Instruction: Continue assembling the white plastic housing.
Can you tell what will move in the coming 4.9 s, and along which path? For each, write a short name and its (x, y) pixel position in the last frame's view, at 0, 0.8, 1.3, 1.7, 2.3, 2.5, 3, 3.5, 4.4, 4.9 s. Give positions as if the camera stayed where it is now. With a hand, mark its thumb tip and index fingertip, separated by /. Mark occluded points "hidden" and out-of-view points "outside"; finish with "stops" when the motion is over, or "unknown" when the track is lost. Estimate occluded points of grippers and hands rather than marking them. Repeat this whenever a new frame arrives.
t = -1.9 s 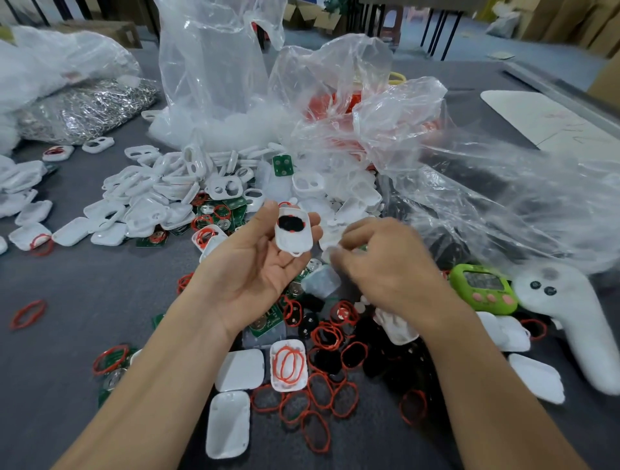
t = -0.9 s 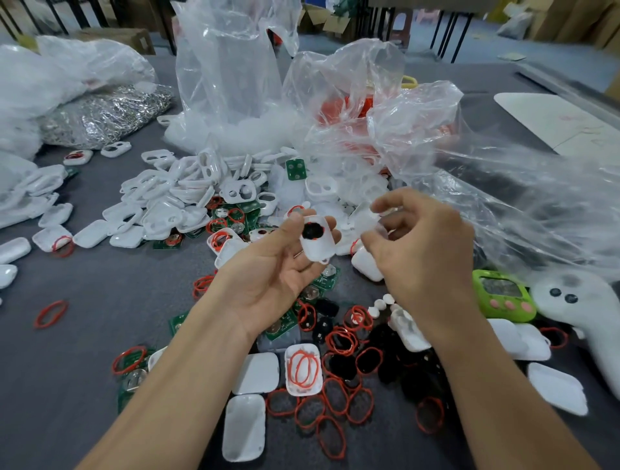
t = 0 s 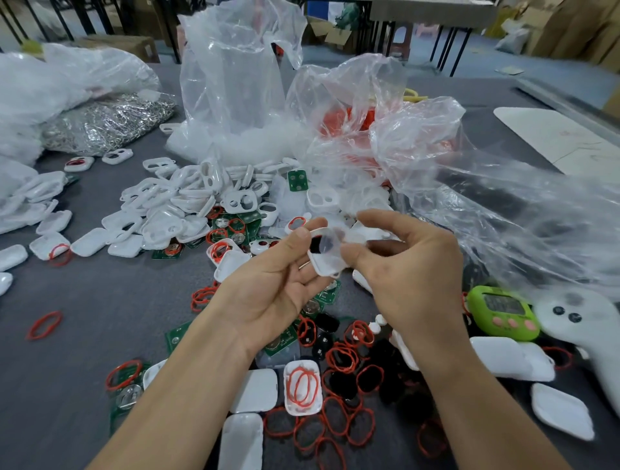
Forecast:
white plastic housing shell: (325, 253) (327, 276) (328, 268) (311, 254) (320, 255) (323, 257) (321, 263) (309, 249) (238, 228) (208, 220)
translucent silicone pad: (332, 249) (329, 273) (328, 267) (313, 250) (321, 253) (323, 255) (323, 259) (309, 247) (237, 226) (207, 218)
left hand: (308, 231)/(330, 224) (324, 240)/(347, 250) (319, 238)/(346, 246) (302, 226)/(328, 230) (308, 228)/(332, 231) (310, 230)/(335, 232) (316, 235)/(339, 235) (295, 226)/(322, 228) (244, 237)/(249, 206) (216, 226)/(215, 194)
right hand: (340, 242)/(356, 217) (336, 256)/(335, 250) (340, 247)/(342, 235) (319, 260)/(311, 251) (322, 263)/(324, 239) (323, 263)/(325, 240) (326, 261)/(324, 246) (376, 221)/(359, 207) (319, 267)/(302, 255) (274, 279)/(249, 262)

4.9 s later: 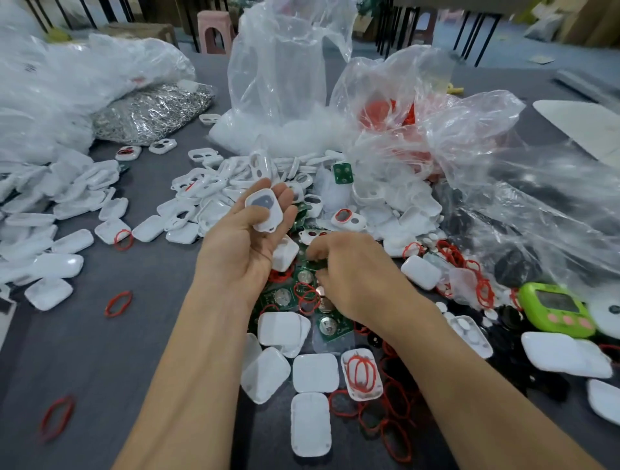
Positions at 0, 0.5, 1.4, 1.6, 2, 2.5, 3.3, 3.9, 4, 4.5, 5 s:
white plastic housing shell: (264, 210) (312, 230) (331, 242) (331, 242) (332, 243) (333, 244) (362, 258) (367, 268) stops
translucent silicone pad: (264, 208) (313, 228) (332, 242) (332, 241) (333, 242) (333, 243) (362, 257) hidden hidden hidden hidden
green circuit board with coin battery: hidden (377, 238) (413, 272) (423, 265) (417, 271) (409, 298) (403, 240) (377, 264) stops
left hand: (272, 217)/(272, 186) (315, 232)/(326, 205) (338, 232)/(352, 219) (337, 232)/(350, 218) (340, 233)/(353, 219) (340, 234)/(353, 218) (337, 212)/(380, 234) (352, 216)/(389, 240) (352, 217)/(389, 240) (355, 217)/(394, 242) (356, 216)/(397, 240)
right hand: (325, 269)/(301, 252) (381, 242)/(380, 231) (413, 279)/(392, 265) (409, 270)/(403, 263) (419, 280)/(403, 265) (433, 300)/(394, 293) (404, 236)/(423, 223) (381, 258)/(387, 250) (381, 257)/(386, 250) (377, 255)/(381, 250) (373, 255)/(377, 243)

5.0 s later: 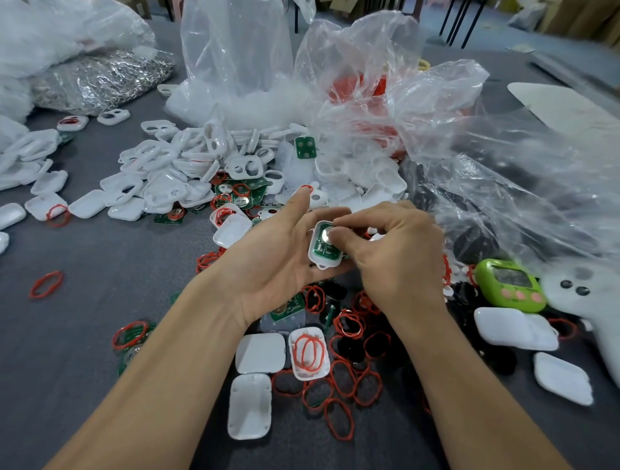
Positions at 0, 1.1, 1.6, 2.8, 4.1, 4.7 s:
white plastic housing shell: (326, 244) (321, 239) (317, 237) (327, 244) (317, 244) (317, 242)
green circuit board with coin battery: (328, 241) (322, 237) (317, 234) (328, 240) (317, 240) (316, 241)
left hand: (309, 188)/(355, 215) (327, 239)/(346, 214) (324, 242)/(344, 216) (332, 254)/(358, 222) (317, 219)/(344, 213) (319, 209)/(348, 203)
right hand: (327, 231)/(331, 217) (372, 200)/(366, 194) (361, 209)/(355, 209) (338, 227)/(330, 212) (332, 241)/(332, 237) (321, 248)/(323, 234)

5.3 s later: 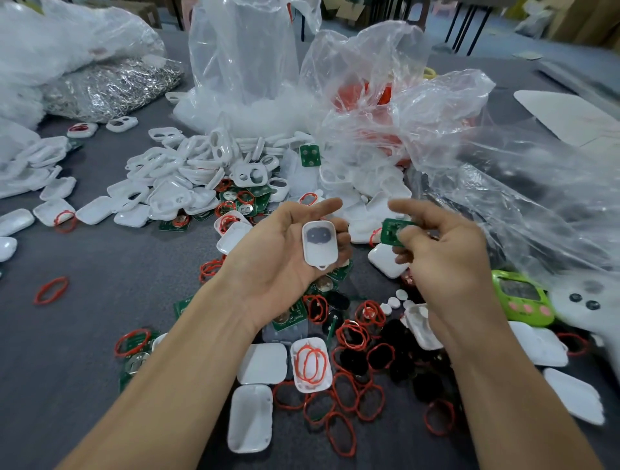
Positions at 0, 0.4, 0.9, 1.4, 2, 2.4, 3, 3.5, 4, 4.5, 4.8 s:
white plastic housing shell: (320, 244) (319, 244) (328, 252) (330, 259) (327, 260) (327, 259) (327, 258) (320, 246) (320, 243) stops
green circuit board with coin battery: (396, 233) (380, 259) (347, 234) (331, 251) (329, 258) (328, 256) (327, 255) (321, 243) (322, 240) (318, 238) (319, 235)
left hand: (320, 214)/(346, 206) (316, 213)/(345, 205) (326, 218)/(354, 213) (329, 224)/(360, 218) (329, 225)/(359, 218) (332, 224)/(360, 218) (329, 225)/(358, 217) (329, 258)/(348, 211) (328, 252)/(351, 205) (330, 245)/(348, 202) (336, 238)/(347, 199)
right hand: (404, 230)/(386, 205) (385, 254)/(367, 226) (360, 228)/(358, 221) (337, 237)/(333, 236) (335, 244)/(329, 235) (333, 241)/(332, 232) (330, 237)/(334, 231) (352, 237)/(341, 229) (331, 246)/(326, 234) stops

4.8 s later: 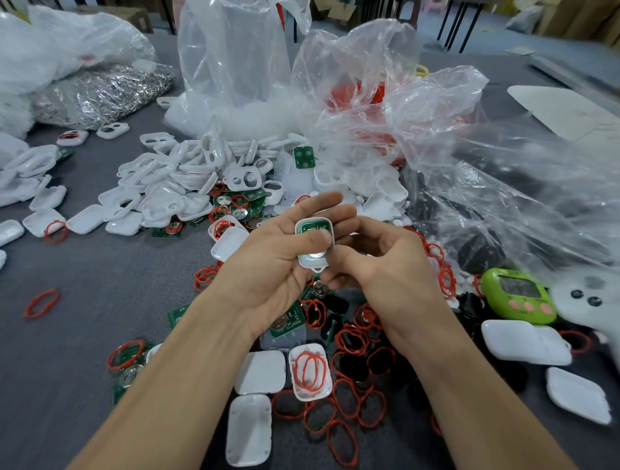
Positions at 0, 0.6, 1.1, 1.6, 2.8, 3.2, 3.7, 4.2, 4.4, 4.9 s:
white plastic housing shell: (315, 243) (313, 244) (315, 245) (314, 245) (317, 249) (313, 245) (318, 248) (318, 257) (324, 261) (324, 263)
green circuit board with coin battery: (315, 238) (314, 239) (316, 242) (314, 242) (317, 246) (313, 242) (318, 245) (352, 229) (345, 238) (327, 259)
left hand: (333, 241)/(343, 201) (323, 262)/(347, 208) (326, 257)/(348, 215) (324, 255)/(349, 212) (326, 260)/(341, 229) (311, 224)/(337, 213) (316, 216)/(342, 203) (319, 221)/(342, 217) (323, 228)/(347, 224) (329, 235)/(365, 225)
right hand: (327, 252)/(322, 242) (329, 252)/(323, 243) (324, 252)/(326, 239) (322, 267)/(321, 244) (323, 257)/(321, 255) (323, 252)/(334, 216) (319, 255)/(321, 216) (365, 219)/(361, 215) (356, 227)/(352, 227) (332, 242)/(328, 246)

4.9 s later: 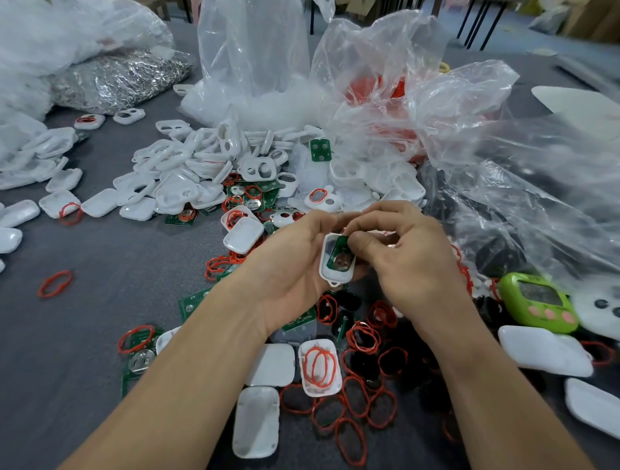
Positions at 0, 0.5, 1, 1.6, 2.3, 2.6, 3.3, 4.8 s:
left hand: (345, 230)/(381, 221) (338, 229)/(368, 221) (335, 227)/(362, 217) (343, 228)/(377, 224) (338, 230)/(376, 220) (335, 225)/(368, 217) (341, 223)/(382, 221) (344, 253)/(382, 213)
right hand: (346, 237)/(344, 240) (341, 238)/(332, 235) (336, 235)/(334, 233) (336, 236)/(328, 227) (354, 222)/(341, 216) (349, 231)/(348, 206) (346, 249)/(334, 220) (337, 228)/(336, 223)

